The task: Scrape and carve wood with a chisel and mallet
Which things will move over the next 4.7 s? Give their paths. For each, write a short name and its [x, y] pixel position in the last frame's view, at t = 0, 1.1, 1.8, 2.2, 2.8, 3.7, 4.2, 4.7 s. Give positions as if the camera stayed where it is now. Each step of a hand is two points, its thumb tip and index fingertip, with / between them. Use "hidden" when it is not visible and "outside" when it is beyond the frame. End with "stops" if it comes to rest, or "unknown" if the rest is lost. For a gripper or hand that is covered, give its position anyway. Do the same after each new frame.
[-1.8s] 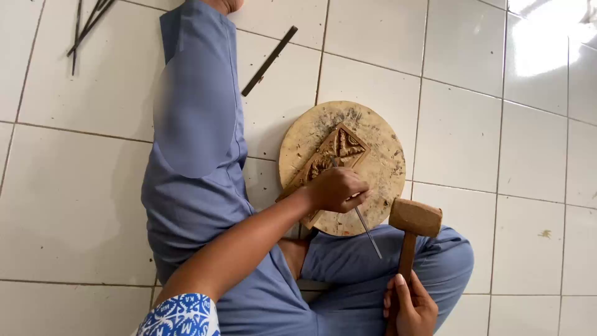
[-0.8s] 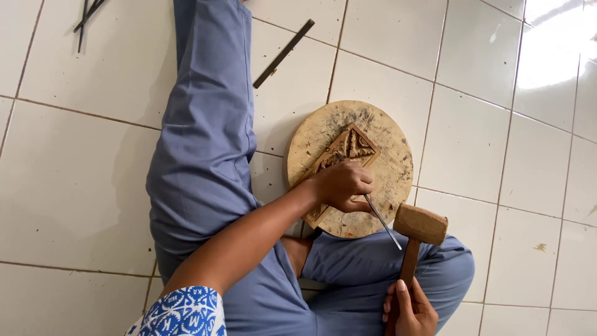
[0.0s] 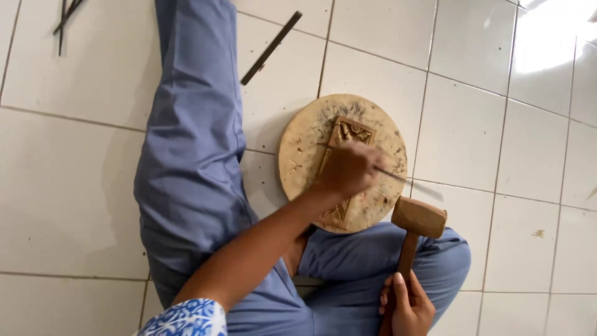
carved rectangular wooden panel: [343, 174] [375, 151] [412, 121] [374, 178] [364, 179] [361, 172] stops
thin metal chisel: [375, 168] [375, 146] [364, 122] [368, 193] [361, 190] [368, 208] [368, 206] [363, 207]
wooden mallet: [412, 238] [414, 238] [414, 237] [424, 241] [422, 244] [420, 240] [424, 243] [417, 320]
left hand: [375, 161]/[383, 166] [384, 177]/[362, 148] [408, 137]/[392, 129] [368, 207]/[363, 180] [376, 203]/[351, 186] [374, 202]/[360, 203] [369, 200]/[360, 200] [366, 201]/[352, 200]
right hand: [398, 275]/[392, 271] [399, 276]/[394, 270] [399, 275]/[392, 269] [405, 277]/[397, 278] [405, 277]/[394, 280] [403, 274]/[394, 274] [406, 279]/[395, 281] [434, 305]/[431, 296]

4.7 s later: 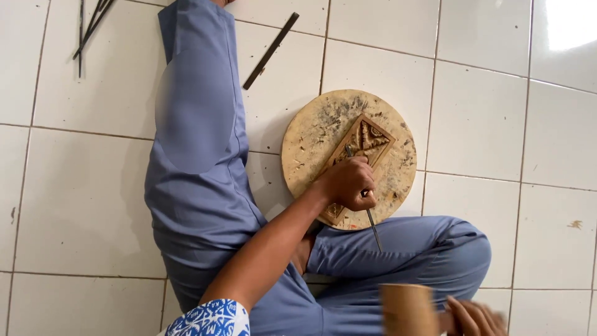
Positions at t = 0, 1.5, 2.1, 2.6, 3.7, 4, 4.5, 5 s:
thin metal chisel: [367, 203] [352, 192] [354, 193] [356, 195] [353, 186] [354, 189] [380, 211] [349, 194]
wooden mallet: [429, 317] [402, 272] [405, 278] [410, 281] [402, 268] [407, 273] [429, 291] [440, 285]
left hand: [369, 196]/[355, 196] [354, 188]/[342, 187] [356, 190]/[342, 189] [353, 188]/[341, 186] [358, 186]/[345, 185] [356, 191]/[343, 187] [384, 198]/[373, 206] [333, 220]/[373, 191]
right hand: [447, 302]/[444, 293] [432, 274]/[431, 265] [433, 279]/[432, 268] [434, 285]/[433, 269] [426, 274]/[426, 260] [432, 275]/[427, 262] [441, 290]/[447, 270] [448, 280]/[458, 272]

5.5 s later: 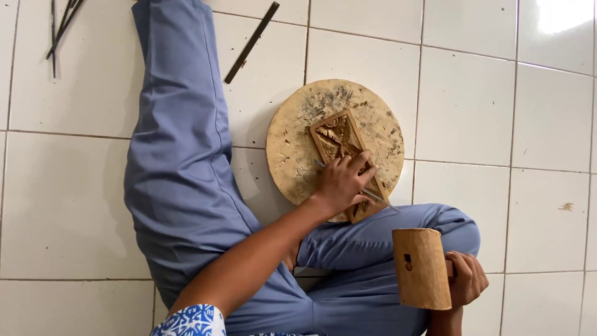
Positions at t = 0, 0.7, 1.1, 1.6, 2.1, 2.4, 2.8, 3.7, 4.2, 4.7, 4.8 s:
thin metal chisel: [357, 188] [362, 194] [348, 191] [332, 171] [331, 170] [333, 174] [392, 208] [384, 200] [380, 201] stops
wooden mallet: [433, 268] [432, 264] [432, 263] [432, 261] [450, 268] [469, 285] [531, 299] [489, 250] [463, 253] [457, 252] [457, 253]
left hand: [368, 206]/[375, 168] [370, 206]/[377, 164] [355, 199]/[363, 164] [333, 182]/[354, 173] [326, 180]/[341, 176] [347, 192]/[345, 183] [391, 211]/[387, 204] [385, 201]/[379, 197] [380, 204]/[379, 199] stops
right hand: [452, 260]/[449, 259] [451, 257]/[450, 256] [456, 256]/[449, 257] [448, 256]/[451, 256] [469, 284]/[464, 282] [477, 313]/[483, 310] [499, 288]/[490, 294] [464, 280]/[462, 277] [443, 291]/[470, 268] [437, 289]/[465, 266] [437, 290]/[465, 267]

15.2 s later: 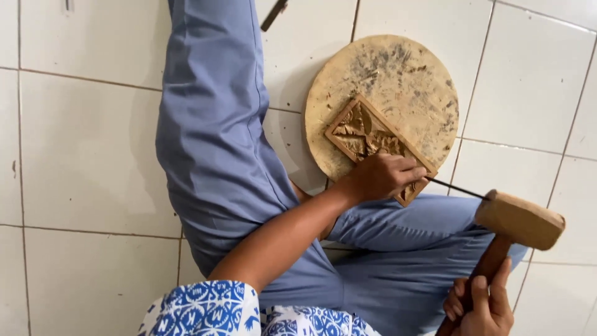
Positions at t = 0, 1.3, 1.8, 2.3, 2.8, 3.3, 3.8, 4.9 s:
wooden mallet: [502, 242] [518, 246] [519, 246] [505, 233] [505, 235] [510, 239] [508, 241] [509, 244]
left hand: [415, 175]/[422, 172] [423, 185]/[426, 176] [423, 179]/[424, 170] [417, 170]/[421, 166] [424, 183]/[427, 172] stops
right hand: [481, 277]/[510, 258] [490, 281]/[525, 261] [486, 276]/[516, 255] [484, 273]/[512, 251] [483, 271]/[512, 250] [484, 273]/[517, 253] [484, 275]/[513, 255] [484, 279]/[515, 259]

